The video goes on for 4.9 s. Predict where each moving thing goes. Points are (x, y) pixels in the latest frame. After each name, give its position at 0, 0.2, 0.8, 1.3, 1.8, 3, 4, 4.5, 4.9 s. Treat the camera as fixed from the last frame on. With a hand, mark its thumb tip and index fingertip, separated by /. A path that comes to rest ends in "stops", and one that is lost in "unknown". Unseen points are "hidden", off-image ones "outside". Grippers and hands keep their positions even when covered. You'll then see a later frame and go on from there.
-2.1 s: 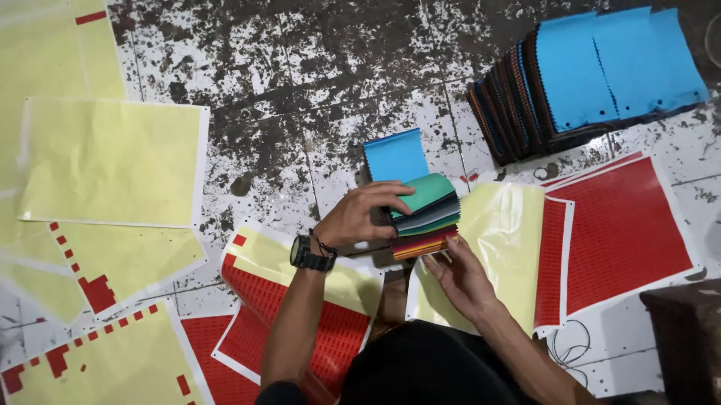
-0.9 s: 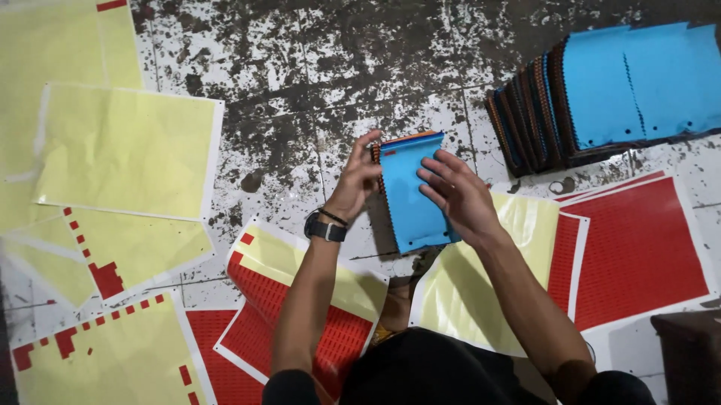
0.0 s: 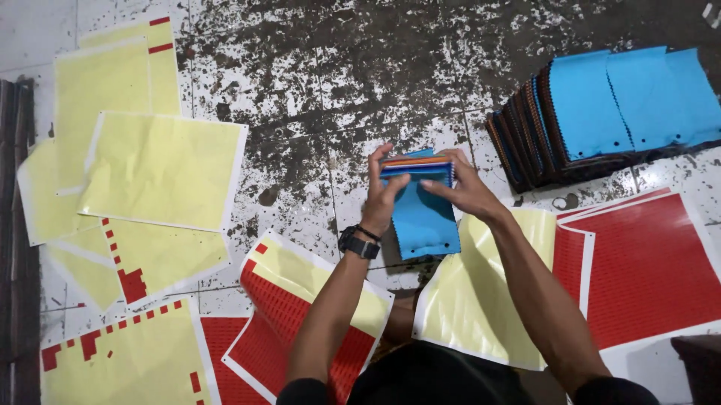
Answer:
fabric swatch bundle with blue top and red label: (422, 207) (425, 204) (426, 205) (430, 201) (404, 140) (348, 93) (347, 92) (345, 88) (345, 96)
left hand: (407, 173)/(389, 146) (403, 166)/(386, 142) (407, 170)/(391, 143) (419, 208)/(380, 156) (388, 186)/(372, 154) (342, 117)/(329, 111) (327, 83)/(321, 83) (330, 103)/(322, 91) (326, 116)/(315, 106)
right hand: (421, 187)/(426, 164) (431, 179)/(430, 162) (429, 183)/(427, 166) (433, 183)/(436, 164) (412, 100)/(416, 88) (346, 60)/(351, 72) (345, 52)/(359, 59) (344, 64)/(364, 67) (368, 67)/(375, 75)

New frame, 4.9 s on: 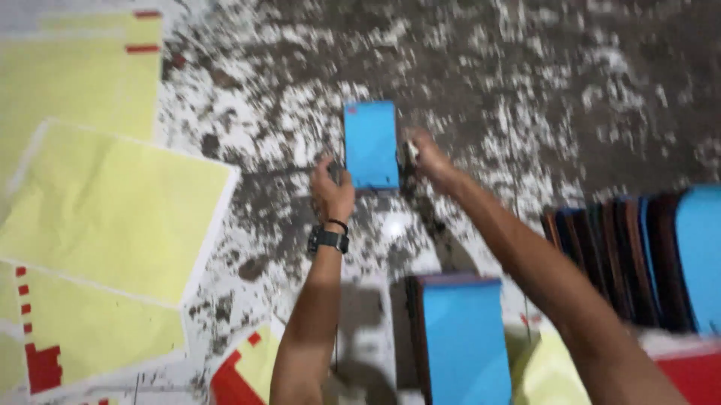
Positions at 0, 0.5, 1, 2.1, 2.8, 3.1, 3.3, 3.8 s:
tall stack of blue-topped fabric swatches: (462, 341) (452, 328) (487, 369) stops
yellow backing sheet partly covered in red labels: (552, 377) (552, 377) outside (484, 384) (483, 387) (484, 387) (483, 390) (484, 382)
left hand: (342, 174)/(330, 158) (426, 328)/(407, 287) outside outside outside outside outside outside
right hand: (410, 127)/(412, 132) (516, 345)/(504, 292) outside outside outside outside outside outside

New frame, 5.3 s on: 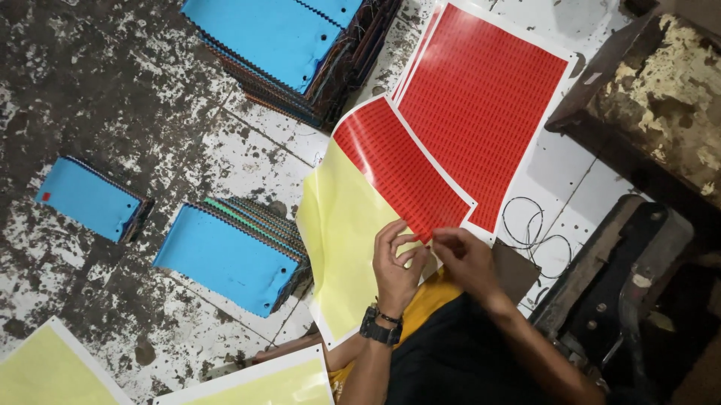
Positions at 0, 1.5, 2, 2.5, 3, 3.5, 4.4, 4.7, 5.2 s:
tall stack of blue-topped fabric swatches: (229, 258) (229, 258) (229, 258) (229, 258) (229, 258) (229, 258) (229, 258) (229, 258) (249, 255)
left hand: (427, 249)/(404, 222) (374, 230)/(368, 211) (385, 228)/(373, 210) (379, 231)/(369, 211) (377, 229)/(370, 206) (350, 240)/(353, 214) (139, 358)/(149, 316) (190, 300)/(185, 294) (188, 275)/(179, 260)
right hand: (429, 247)/(432, 232) (418, 237)/(433, 230) (414, 265)/(418, 264) (421, 233)/(431, 224) (420, 259)/(426, 254) (416, 226)/(421, 217) (192, 274)/(199, 267) (175, 263)/(179, 261) (190, 247)/(193, 244)

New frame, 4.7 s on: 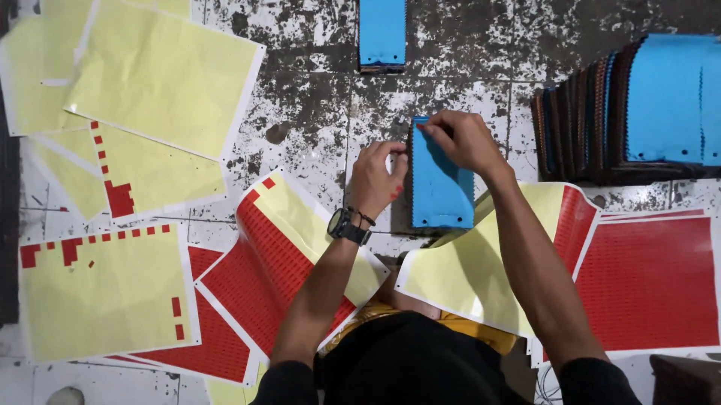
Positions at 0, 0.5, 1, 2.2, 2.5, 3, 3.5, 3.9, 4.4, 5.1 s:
left hand: (404, 157)/(404, 150) (405, 139)/(418, 127) (399, 142)/(414, 118) (397, 133)/(408, 113) (398, 138)/(413, 128) (401, 133)/(417, 121) (403, 133)/(412, 112) (402, 133)/(415, 119) (404, 141)/(419, 127) (402, 126)/(397, 103)
right hand: (428, 129)/(427, 130) (427, 128)/(427, 128) (436, 120)/(437, 122) (433, 132)/(431, 133) (431, 135)/(432, 135) (436, 124)/(437, 124) (435, 153)/(431, 145) (431, 133)/(430, 132) (426, 132)/(429, 131) (436, 158)/(436, 145)

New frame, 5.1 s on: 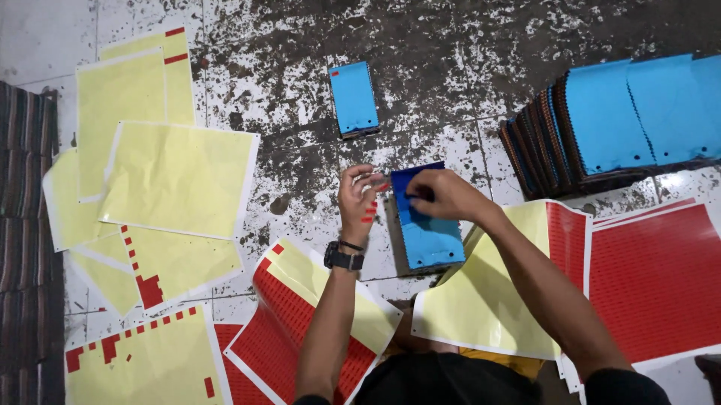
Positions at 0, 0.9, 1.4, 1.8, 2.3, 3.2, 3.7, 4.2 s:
left hand: (377, 186)/(370, 168) (377, 197)/(385, 190) (389, 190)/(398, 185) (389, 188)/(397, 182) (380, 195)/(392, 180) (371, 172)/(372, 166) (382, 189)/(390, 184) (391, 198)/(402, 182)
right hand: (414, 206)/(412, 195) (410, 184)/(411, 186) (410, 186)/(412, 189) (409, 187)/(410, 189) (412, 173)/(415, 176) (415, 197)/(414, 195) (412, 187)/(412, 187) (411, 175)/(414, 175)

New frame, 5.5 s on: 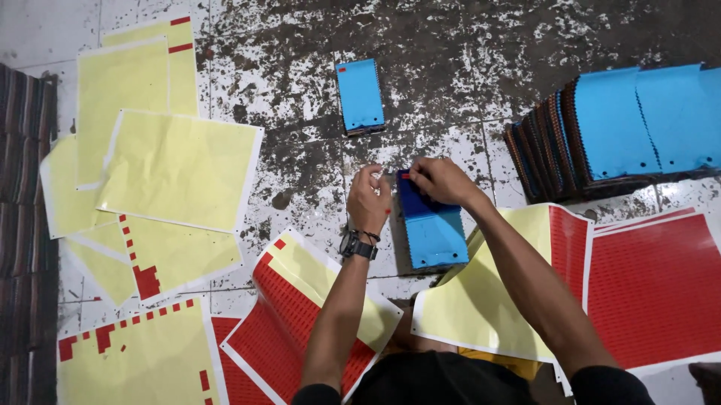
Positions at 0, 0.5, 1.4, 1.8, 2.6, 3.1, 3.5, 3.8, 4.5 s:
left hand: (382, 180)/(381, 171) (396, 188)/(405, 177) (389, 168)/(393, 167) (392, 159)/(399, 162) (377, 175)/(376, 167) (396, 188)/(405, 178) (392, 189)/(405, 178) (378, 186)/(391, 170) (411, 190)/(417, 191)
right hand: (413, 175)/(414, 179) (411, 178)/(416, 177) (426, 195)/(409, 183) (405, 199)/(402, 199) (413, 181)/(414, 181) (410, 180)/(415, 181) (417, 174)/(421, 173) (421, 173)/(423, 176) (433, 225)/(426, 206)

